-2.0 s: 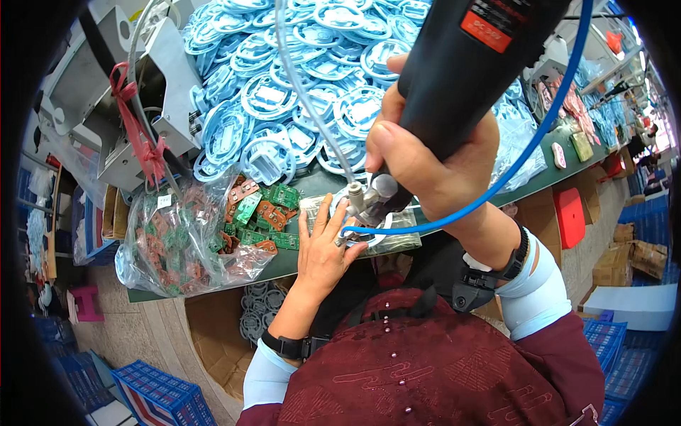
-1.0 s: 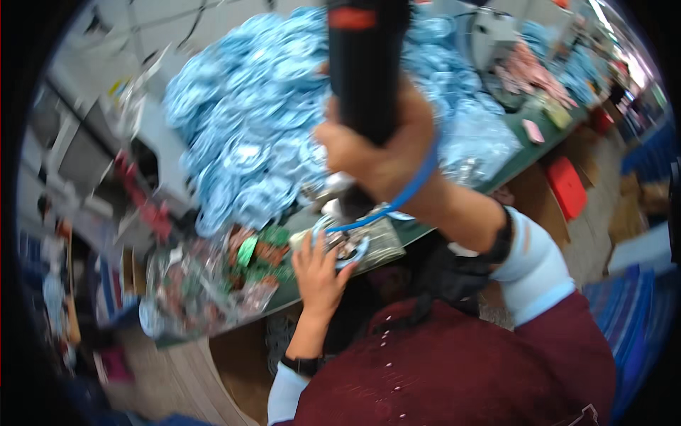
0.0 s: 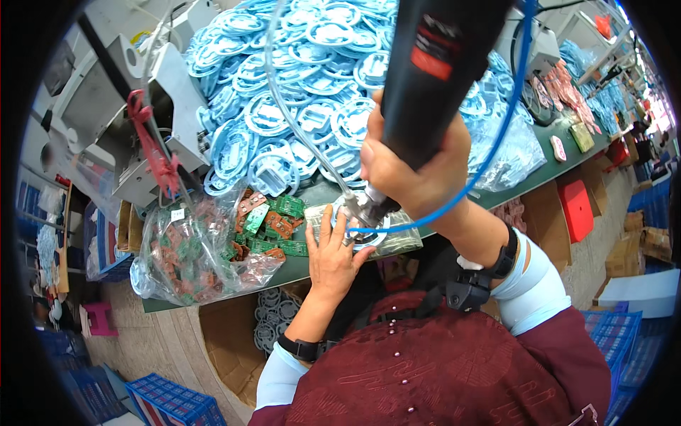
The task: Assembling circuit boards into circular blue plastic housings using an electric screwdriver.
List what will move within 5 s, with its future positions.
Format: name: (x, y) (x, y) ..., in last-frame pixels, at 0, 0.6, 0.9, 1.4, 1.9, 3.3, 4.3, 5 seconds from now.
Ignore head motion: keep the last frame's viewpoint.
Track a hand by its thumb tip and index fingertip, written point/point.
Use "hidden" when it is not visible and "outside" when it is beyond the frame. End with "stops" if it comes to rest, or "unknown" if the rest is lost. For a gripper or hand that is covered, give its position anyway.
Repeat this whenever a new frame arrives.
black electric screwdriver: (426, 96) (449, 54) (438, 56) (431, 30) stops
blue round housing cover: hidden hidden hidden (291, 65) (357, 121) (415, 227) (416, 226) (422, 226)
left hand: (369, 251)/(356, 223) (364, 238)/(351, 210) (305, 139)/(298, 126) (304, 74)/(306, 61) (331, 147)/(336, 132) (390, 223)/(381, 227) (388, 229)/(386, 227) (392, 227)/(386, 235)
right hand: (369, 145)/(377, 94) (406, 83)/(427, 55) (421, 120)/(437, 70) (443, 168)/(444, 150) (394, 172)/(385, 169) (434, 233)/(440, 219) (433, 222)/(431, 208) (441, 216)/(437, 205)

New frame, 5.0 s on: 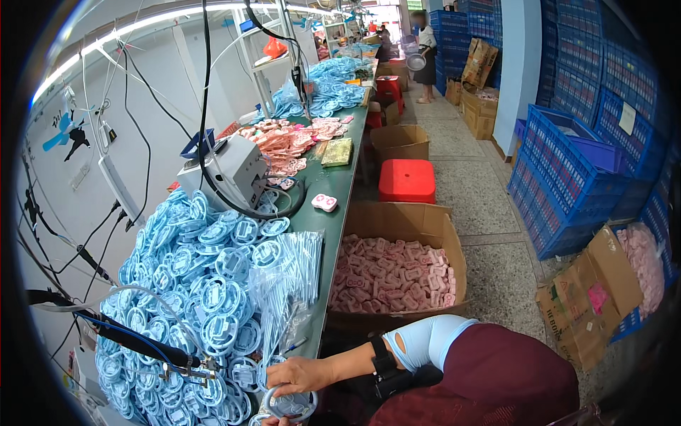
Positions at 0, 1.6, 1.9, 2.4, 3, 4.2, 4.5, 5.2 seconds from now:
blue round housing cover: (289, 403) (296, 400) (302, 398) (293, 397) (292, 398) (294, 397) (290, 391) (286, 379)
left hand: (282, 418)/(287, 423) (282, 415)/(277, 407) (284, 414)/(274, 403) (273, 410)/(275, 408) (271, 413)/(275, 409) (275, 408)/(280, 407) (269, 402)/(272, 397) (281, 400)/(269, 389)
right hand: (278, 397)/(276, 389) (282, 390)/(284, 387) (291, 392)/(294, 392) (287, 376)/(303, 389) (294, 395)/(305, 388) (299, 395)/(308, 388) (297, 388)/(307, 381) (299, 376)/(306, 370)

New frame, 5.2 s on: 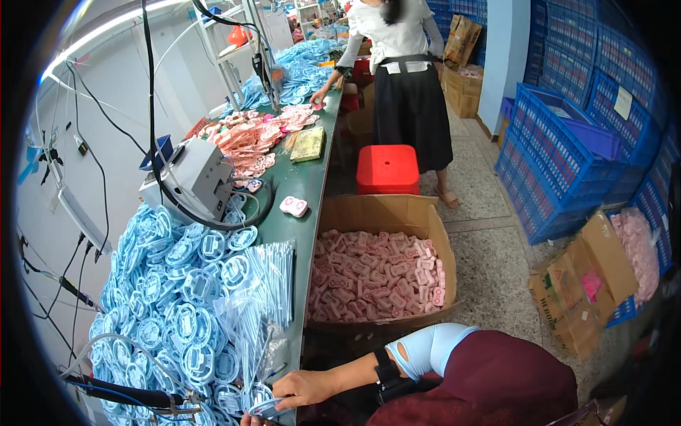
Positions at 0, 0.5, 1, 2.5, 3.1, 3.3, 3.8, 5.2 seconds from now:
blue round housing cover: (270, 407) (287, 386) (292, 382) (341, 197) (297, 395) (295, 401) (290, 400) (275, 396)
left hand: (269, 425)/(256, 416) outside/(161, 419) outside/(168, 418) (204, 417)/(202, 401) (273, 417)/(262, 403) (273, 417)/(266, 410) (266, 416)/(267, 411) (258, 405)/(259, 400)
right hand: (280, 409)/(288, 399) (293, 386)/(299, 381) (301, 384)/(306, 378) (342, 195)/(346, 187) (297, 392)/(292, 383) (297, 402)/(292, 393) (291, 399)/(291, 390) (283, 399)/(280, 389)

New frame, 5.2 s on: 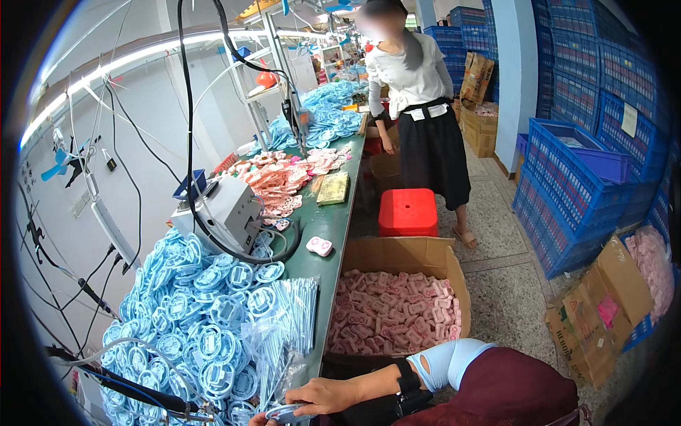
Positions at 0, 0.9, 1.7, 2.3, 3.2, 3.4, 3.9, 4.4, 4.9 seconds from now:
blue round housing cover: (289, 412) (289, 415) outside outside outside stops
left hand: (272, 420)/(272, 416) (269, 424)/(265, 421) outside outside outside stops
right hand: (298, 414)/(296, 405) (290, 409)/(292, 405) outside outside outside outside outside outside outside

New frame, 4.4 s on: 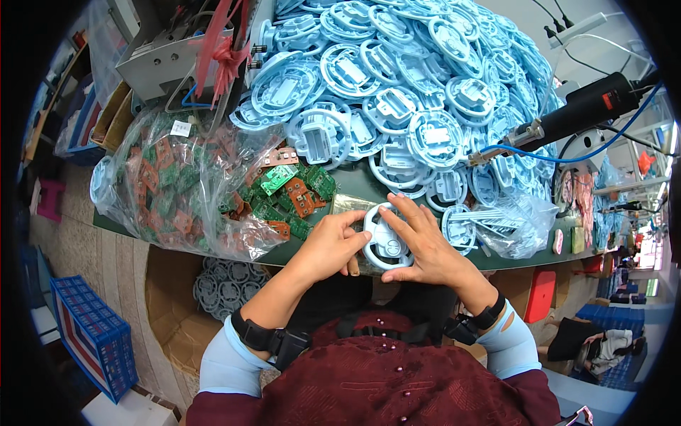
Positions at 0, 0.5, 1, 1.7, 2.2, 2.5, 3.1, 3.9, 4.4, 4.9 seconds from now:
black electric screwdriver: (575, 115) (575, 115) (575, 115) (606, 144) (590, 126) (553, 116) (591, 131) (515, 105) (590, 163) (548, 133)
blue round housing with circuit board and antenna: (387, 240) (386, 239) (388, 209) (381, 238) (378, 236) stops
blue round housing cover: (388, 236) (387, 236) (391, 219) hidden hidden hidden hidden hidden hidden hidden
left hand: (366, 235)/(369, 217) (370, 236)/(368, 216) (359, 227)/(359, 211) (383, 240)/(386, 218) (376, 262)/(360, 200) (375, 259)/(351, 192) (378, 258)/(350, 188) (376, 262)/(358, 209) (375, 269)/(374, 214) (372, 266)/(372, 213)
right hand: (385, 281)/(383, 210) (375, 273)/(381, 210) (561, 160)/(570, 142) (579, 134)/(586, 96) (560, 110)/(564, 67) (510, 99)/(521, 59) (561, 106)/(561, 46) (434, 113)/(465, 69) (555, 147)/(567, 105) (496, 133)/(518, 94)

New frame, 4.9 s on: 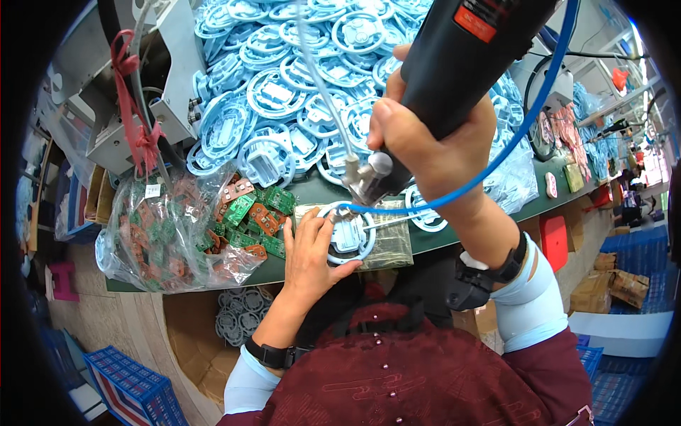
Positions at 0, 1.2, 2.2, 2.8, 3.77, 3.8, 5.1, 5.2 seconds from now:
black electric screwdriver: (447, 80) (493, 139) (569, 133) (522, 121) (497, 75) (496, 72) (490, 49) (490, 49)
blue round housing with circuit board and antenna: (347, 233) (339, 226) (341, 234) (341, 231) (328, 237) (323, 239) (328, 214) (317, 234)
blue round housing cover: hidden hidden hidden hidden (323, 243) (317, 245) (330, 209) (319, 228)
left hand: (353, 263)/(334, 213) (351, 260)/(333, 210) (348, 266)/(333, 215) (367, 258)/(375, 238) (319, 264)/(310, 226) (316, 264)/(304, 229) (322, 227)/(333, 224) (314, 244)/(319, 233)
right hand: (386, 104)/(399, 54) (385, 190)/(405, 76) (525, 143)/(526, 62) (462, 129)/(474, 75) (463, 88)/(480, 67) (463, 88)/(482, 68) (355, 240)/(351, 210) (350, 238)/(342, 216)

